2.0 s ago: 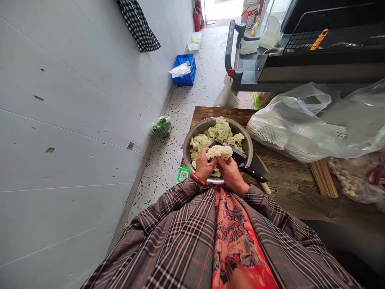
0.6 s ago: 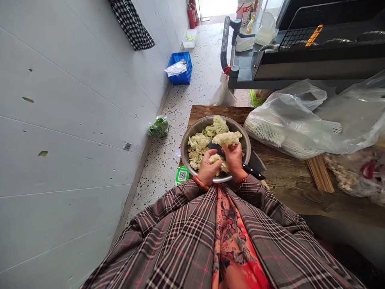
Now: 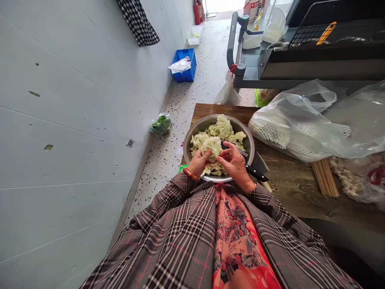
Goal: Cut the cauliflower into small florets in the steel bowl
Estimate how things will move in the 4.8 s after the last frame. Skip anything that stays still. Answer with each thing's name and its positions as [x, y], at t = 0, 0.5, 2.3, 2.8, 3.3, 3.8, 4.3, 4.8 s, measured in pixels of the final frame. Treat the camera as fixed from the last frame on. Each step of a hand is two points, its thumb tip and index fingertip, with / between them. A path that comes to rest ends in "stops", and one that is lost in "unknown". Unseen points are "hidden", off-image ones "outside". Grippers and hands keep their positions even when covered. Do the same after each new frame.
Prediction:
black-handled kitchen knife: [244, 163] [244, 163] [214, 167] [215, 162] [215, 168] [225, 159] [228, 154] [213, 169]
cauliflower chunk with pale green stem: [211, 147] [212, 150] hidden [212, 156] [210, 156] [208, 159] [204, 159] [205, 158]
right hand: [217, 158]/[222, 145] [221, 158]/[218, 155] [223, 176]/[217, 164] [224, 174]/[218, 163] [224, 177]/[217, 165] [225, 172]/[221, 168] [231, 168]/[227, 163] [224, 179]/[216, 167]

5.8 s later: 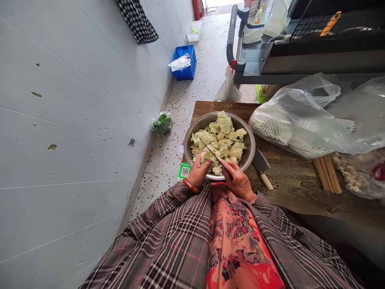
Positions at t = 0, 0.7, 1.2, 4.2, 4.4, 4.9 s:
black-handled kitchen knife: [218, 159] [220, 158] [232, 149] [247, 67] stops
cauliflower chunk with pale green stem: [206, 157] [205, 159] [201, 161] [202, 132] [205, 134] [210, 145]
left hand: [212, 160]/[211, 150] [211, 164]/[210, 151] [203, 162]/[205, 154] [200, 134]/[201, 131] [207, 138]/[208, 134] [206, 146]/[210, 137]
right hand: [223, 173]/[218, 160] [225, 169]/[221, 161] [232, 162]/[231, 164] [252, 89]/[252, 87] [266, 135]/[262, 134] [257, 171]/[260, 163]

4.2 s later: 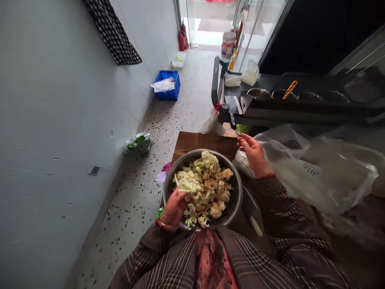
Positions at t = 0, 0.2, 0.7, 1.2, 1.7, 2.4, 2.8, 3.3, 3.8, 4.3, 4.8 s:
small wooden-handled cleaver: [251, 210] [251, 210] [249, 204] [262, 210] [211, 245] [213, 247] [214, 242] [239, 217] [230, 211] [219, 233] [214, 232]
cauliflower chunk with pale green stem: [189, 185] [193, 189] [200, 212] [197, 220] [200, 224] [205, 232] [206, 230] [205, 237] [197, 228] stops
left hand: [187, 191]/[188, 182] [196, 196]/[196, 186] [197, 219]/[200, 198] [199, 230]/[199, 206] [206, 241]/[204, 217] [209, 248]/[211, 221] [212, 244]/[210, 219] [207, 243]/[207, 216] [199, 239]/[196, 212] [200, 234]/[198, 210] unknown
right hand: [241, 140]/[239, 135] [257, 188]/[252, 182] [248, 218]/[250, 206] [257, 229]/[250, 226] [227, 254]/[215, 240] [222, 256]/[212, 240] [222, 250]/[212, 235] [233, 234]/[235, 242] [227, 230]/[230, 235] [221, 255]/[216, 253] [216, 253]/[210, 249]

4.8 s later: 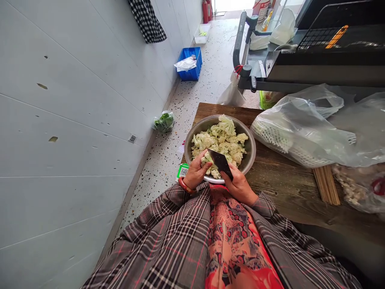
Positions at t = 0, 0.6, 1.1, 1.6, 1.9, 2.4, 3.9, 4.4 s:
small wooden-handled cleaver: [222, 165] [222, 163] [228, 158] [250, 152] [245, 158] [244, 160] [244, 156] [243, 153]
large cauliflower chunk: [226, 125] [226, 125] [226, 125] [226, 125] [226, 125] [226, 125] [226, 127] [219, 137]
right hand: [222, 173]/[217, 172] [221, 171]/[218, 171] [226, 167]/[227, 174] [243, 158]/[244, 166] [240, 164]/[240, 172] [237, 167]/[237, 174] [238, 163]/[237, 171] [236, 159]/[235, 166]

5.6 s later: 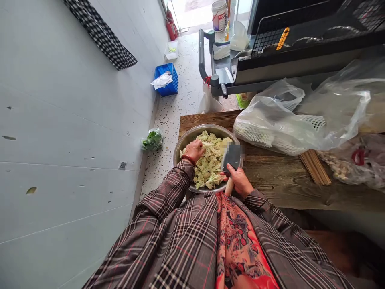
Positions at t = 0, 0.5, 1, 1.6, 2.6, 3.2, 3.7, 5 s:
small wooden-handled cleaver: [232, 161] [221, 157] [216, 181] stops
large cauliflower chunk: [205, 144] [197, 148] [210, 161] [211, 166] [216, 165] [210, 167] [218, 165] [211, 172]
left hand: [204, 150]/[203, 148] [194, 153]/[192, 154] [208, 172]/[211, 170] [206, 172]/[207, 169] [205, 170]/[200, 165] [214, 172]/[203, 162] [206, 166]/[199, 162] [206, 176]/[204, 167]
right hand: [226, 165]/[225, 166] [229, 168]/[224, 158] [220, 165]/[211, 170] [211, 177]/[211, 165] [218, 166]/[218, 162] [212, 172]/[218, 165] [220, 165]/[216, 164] [210, 180]/[217, 171]

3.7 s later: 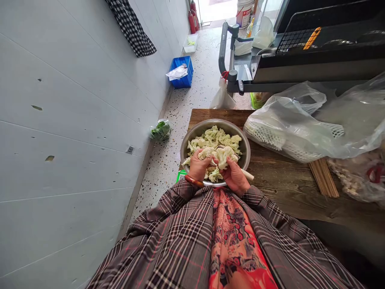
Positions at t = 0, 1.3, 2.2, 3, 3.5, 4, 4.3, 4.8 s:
large cauliflower chunk: [225, 157] [217, 161] [213, 157] [215, 157] [215, 159] [221, 156] [219, 156] [210, 161]
left hand: [214, 156]/[206, 152] [211, 166]/[211, 157] [217, 165]/[211, 155] [214, 160]/[211, 161] [213, 164]/[211, 165] [207, 165]/[206, 160] [213, 169]/[209, 151] [209, 162]/[209, 150]
right hand: [226, 158]/[222, 156] [215, 170]/[223, 163] [216, 166]/[219, 156] [218, 164]/[215, 164] [218, 163]/[214, 169] [225, 156]/[220, 164] [217, 163]/[217, 167] [214, 167]/[214, 158]

